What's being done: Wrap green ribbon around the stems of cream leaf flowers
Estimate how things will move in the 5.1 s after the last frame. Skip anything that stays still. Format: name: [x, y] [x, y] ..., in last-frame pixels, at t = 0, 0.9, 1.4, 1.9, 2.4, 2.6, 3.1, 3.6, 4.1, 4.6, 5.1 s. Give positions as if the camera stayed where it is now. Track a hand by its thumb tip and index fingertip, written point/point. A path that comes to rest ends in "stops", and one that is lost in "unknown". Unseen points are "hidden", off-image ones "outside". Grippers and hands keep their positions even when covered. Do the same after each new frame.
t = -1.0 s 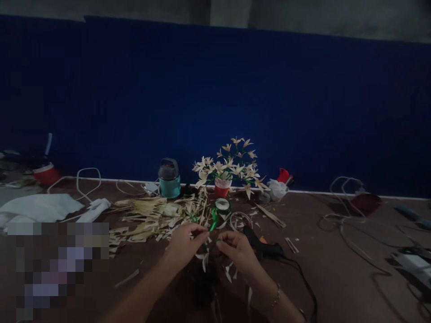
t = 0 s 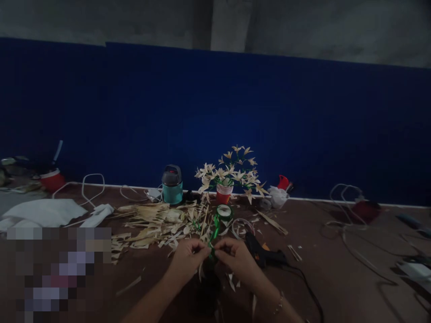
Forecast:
cream leaf flower with stem: [202, 267] [204, 274] [204, 271] [203, 276] [205, 275] [205, 275] [211, 278] [207, 278] [197, 247] [196, 238] [196, 238]
shiny green ribbon with spool: [218, 225] [218, 229] [222, 230] [221, 226] [220, 229] [220, 229] [221, 229] [221, 227] [214, 227] [208, 220] [208, 218]
black scissors: [209, 293] [209, 293] [209, 293] [209, 293] [209, 293] [209, 293] [209, 293] [209, 293] [209, 293] [216, 274] [221, 260]
left hand: [210, 248]/[208, 258] [216, 253]/[209, 264] [214, 247]/[208, 260] [215, 255]/[208, 264] [211, 261]/[212, 267] [210, 260]/[214, 267] [212, 260]/[212, 265] [212, 257]/[210, 261] [197, 234]/[195, 238] [188, 226]/[187, 226] [188, 226]/[185, 225]
right hand: [213, 251]/[214, 251] [213, 256]/[218, 257] [216, 250]/[224, 257] [212, 250]/[213, 255] [216, 246]/[220, 253] [216, 245]/[220, 253] [215, 250]/[219, 256] [213, 250]/[216, 256] [214, 264]/[209, 265] [222, 282]/[209, 273] [216, 267]/[210, 253]

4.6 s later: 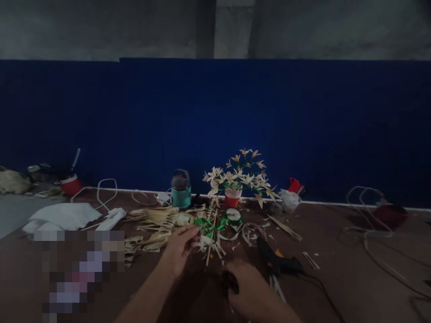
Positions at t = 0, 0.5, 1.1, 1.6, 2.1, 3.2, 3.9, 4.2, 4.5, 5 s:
cream leaf flower with stem: [207, 242] [206, 243] [217, 253] [219, 256] [219, 256] [220, 256] [220, 256] [220, 255] [213, 250] [215, 263]
black scissors: [228, 281] [232, 266] [230, 270] [231, 271] [231, 270] [232, 270] [232, 268] [231, 265] [232, 263] [228, 259]
left hand: [199, 230]/[197, 230] [198, 231]/[195, 229] [210, 242]/[205, 244] [209, 245]/[203, 248] [209, 244]/[202, 249] [210, 245]/[204, 247] [210, 245]/[203, 247] [210, 243]/[204, 245] [205, 237]/[200, 239] [212, 245]/[206, 245]
right hand: [235, 289]/[220, 279] [228, 273]/[221, 259] [222, 272]/[216, 255] [222, 270]/[215, 258] [220, 271]/[213, 257] [221, 268]/[216, 255] [220, 268]/[216, 255] [221, 264]/[216, 252] [227, 271]/[221, 256] [229, 270]/[222, 257]

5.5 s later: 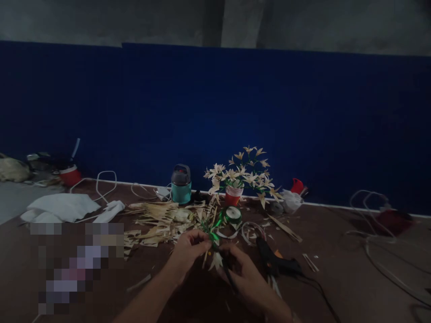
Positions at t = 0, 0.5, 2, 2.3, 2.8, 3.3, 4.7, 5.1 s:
cream leaf flower with stem: [216, 259] [217, 258] [217, 262] [217, 263] [217, 266] hidden [217, 261] [225, 296]
black scissors: [226, 263] [224, 259] [224, 257] [225, 258] [224, 258] [224, 260] [229, 285] hidden
right hand: [218, 270]/[215, 252] [220, 267]/[216, 253] [226, 267]/[219, 255] [226, 267]/[217, 252] [226, 268]/[219, 254] [226, 270]/[218, 256] [230, 257]/[223, 253] [228, 252]/[214, 247]

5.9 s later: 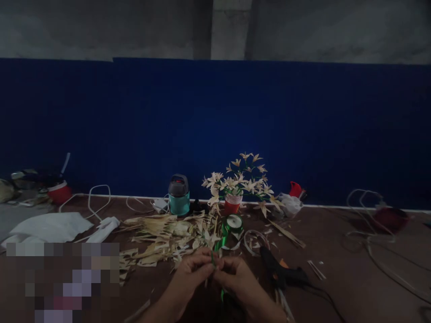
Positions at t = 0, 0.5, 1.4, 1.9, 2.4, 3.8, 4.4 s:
cream leaf flower with stem: [215, 261] [221, 257] [225, 263] [227, 264] [230, 264] [172, 256] [186, 258]
left hand: [216, 266]/[220, 267] [223, 277]/[219, 283] [224, 280]/[220, 291] [224, 278]/[227, 291] unknown
right hand: [213, 274]/[218, 277] [221, 270]/[220, 272] [222, 274]/[226, 281] [220, 274]/[222, 279] [221, 275]/[221, 278] [203, 236]/[207, 244] [234, 252]/[226, 253]

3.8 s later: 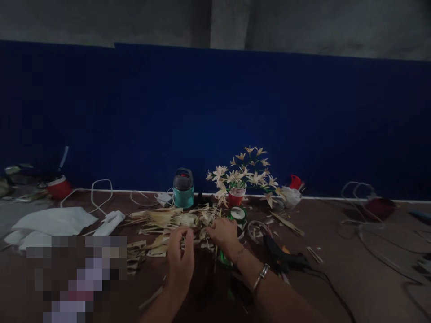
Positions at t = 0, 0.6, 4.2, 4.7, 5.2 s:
cream leaf flower with stem: [183, 246] [196, 247] [210, 245] stops
shiny green ribbon with spool: [235, 221] [237, 225] [242, 228] stops
left hand: [190, 233]/[193, 234] [206, 238]/[207, 246] [215, 250]/[206, 244] [215, 249]/[206, 242] [208, 235]/[204, 234]
right hand: [209, 227]/[213, 235] [240, 242]/[232, 242] unknown

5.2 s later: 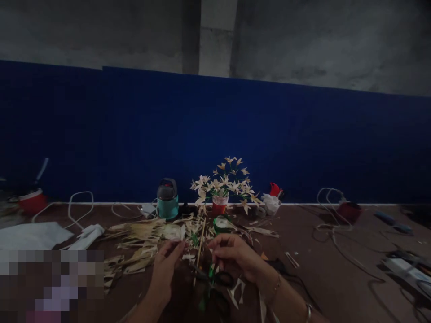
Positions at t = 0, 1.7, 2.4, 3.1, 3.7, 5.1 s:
left hand: [186, 243]/[183, 243] [189, 249]/[182, 246] [187, 245]/[181, 243] [186, 244]/[184, 247] [186, 246]/[182, 247] [186, 244]/[192, 245]

